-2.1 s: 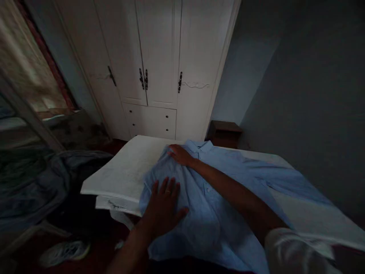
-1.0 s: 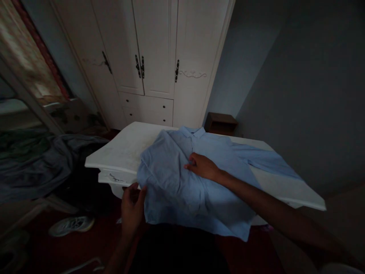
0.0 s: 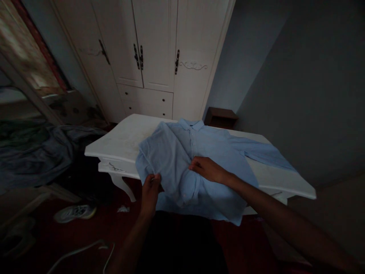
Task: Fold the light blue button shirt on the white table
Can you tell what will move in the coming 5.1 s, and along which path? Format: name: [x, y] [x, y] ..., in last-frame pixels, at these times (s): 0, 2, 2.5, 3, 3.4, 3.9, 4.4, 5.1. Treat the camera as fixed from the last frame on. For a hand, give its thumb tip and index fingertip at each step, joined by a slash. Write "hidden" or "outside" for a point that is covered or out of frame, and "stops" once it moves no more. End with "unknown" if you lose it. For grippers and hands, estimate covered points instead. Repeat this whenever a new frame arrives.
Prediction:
light blue button shirt: [194, 167] [192, 169] [185, 167] [190, 164] stops
left hand: [159, 174]/[159, 179] [200, 204]/[198, 199] unknown
right hand: [189, 167]/[193, 170] [261, 157]/[262, 165] [284, 160]/[282, 154] [282, 154]/[275, 152] [279, 152]/[273, 154] [276, 152]/[271, 151] [279, 150]/[273, 150] [217, 140]/[212, 142]

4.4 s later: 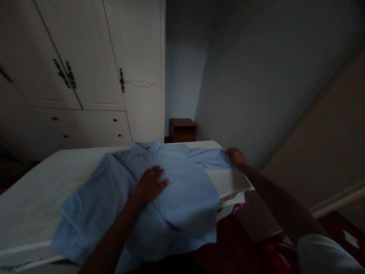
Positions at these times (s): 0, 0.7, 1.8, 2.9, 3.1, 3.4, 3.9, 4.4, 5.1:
light blue button shirt: [149, 199] [147, 202] [148, 204] [141, 217] [138, 219] [144, 218] [153, 204] stops
left hand: [167, 181]/[164, 171] [167, 182]/[164, 171] [157, 175]/[162, 171] outside unknown
right hand: [228, 153]/[224, 154] [172, 167]/[168, 169] [203, 152]/[204, 152] outside outside [170, 177]/[169, 167] [182, 163]/[184, 157] [185, 157]/[188, 159] [197, 173]/[191, 167]

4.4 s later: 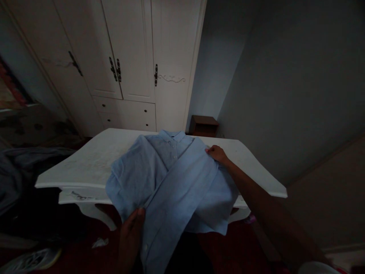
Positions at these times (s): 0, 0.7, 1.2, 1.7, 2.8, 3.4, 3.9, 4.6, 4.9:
left hand: [145, 208]/[149, 212] [173, 175]/[172, 163] [190, 177]/[186, 163] [191, 176]/[186, 163] [151, 136]/[151, 138] [147, 134]/[146, 135] [147, 134]/[145, 133] [163, 131]/[161, 129] [162, 130]/[160, 131]
right hand: [206, 150]/[209, 152] [217, 166]/[212, 159] [229, 165]/[229, 168] [194, 144]/[197, 138] [186, 138]/[184, 138] [185, 137]/[184, 137] [185, 137]/[184, 138] [189, 136]/[191, 136] [191, 138]/[196, 140]

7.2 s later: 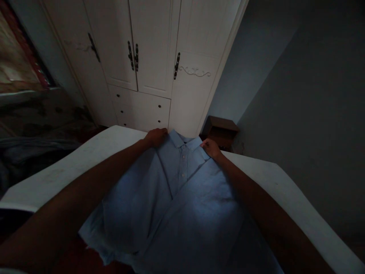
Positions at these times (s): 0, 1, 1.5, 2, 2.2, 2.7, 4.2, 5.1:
light blue button shirt: [180, 205] [185, 209] [182, 212] [182, 212] [179, 214] [179, 210] [172, 237] [169, 232]
left hand: [165, 136]/[166, 135] [168, 130]/[158, 136] [150, 142]/[149, 139] [127, 273]/[127, 252] [145, 270]/[134, 242] [113, 261]/[96, 243] outside outside
right hand: [202, 145]/[201, 146] [201, 145]/[202, 146] [216, 186]/[212, 179] outside outside outside outside outside

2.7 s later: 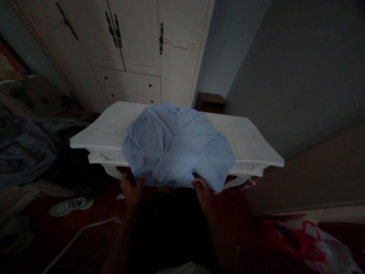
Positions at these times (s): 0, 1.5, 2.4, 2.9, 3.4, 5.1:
light blue button shirt: [178, 148] [176, 159] [174, 156] [172, 157] [174, 157] [175, 162]
left hand: [143, 176]/[129, 172] [132, 206]/[135, 200] [139, 212]/[129, 196] [142, 224]/[142, 206] unknown
right hand: [193, 181]/[193, 183] [203, 199]/[203, 198] [222, 192]/[229, 183] [225, 194]/[226, 187] [222, 212]/[217, 197] [209, 184]/[192, 182]

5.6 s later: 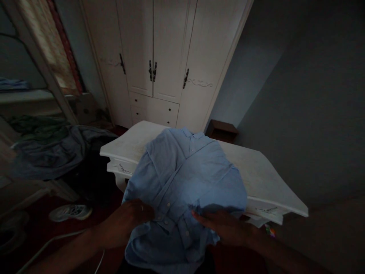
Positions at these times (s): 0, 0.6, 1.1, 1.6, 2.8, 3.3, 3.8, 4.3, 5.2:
light blue button shirt: [182, 190] [181, 198] [188, 197] [186, 175] [187, 155] [187, 154] [188, 157] [189, 150] [190, 149]
left hand: [151, 231]/[158, 222] [141, 228]/[149, 218] [140, 216]/[149, 211] [144, 170]/[151, 166] [165, 120]/[163, 121] [164, 119]/[163, 119] [165, 123]/[164, 124] [152, 138]/[146, 141] [142, 147]/[141, 149]
right hand: [217, 233]/[193, 213] [217, 223]/[210, 218] [241, 225]/[229, 217] [234, 194]/[221, 190] [222, 137]/[222, 139] [221, 137]/[222, 136] [220, 141]/[221, 141] [231, 151]/[231, 152] [240, 167]/[240, 174]

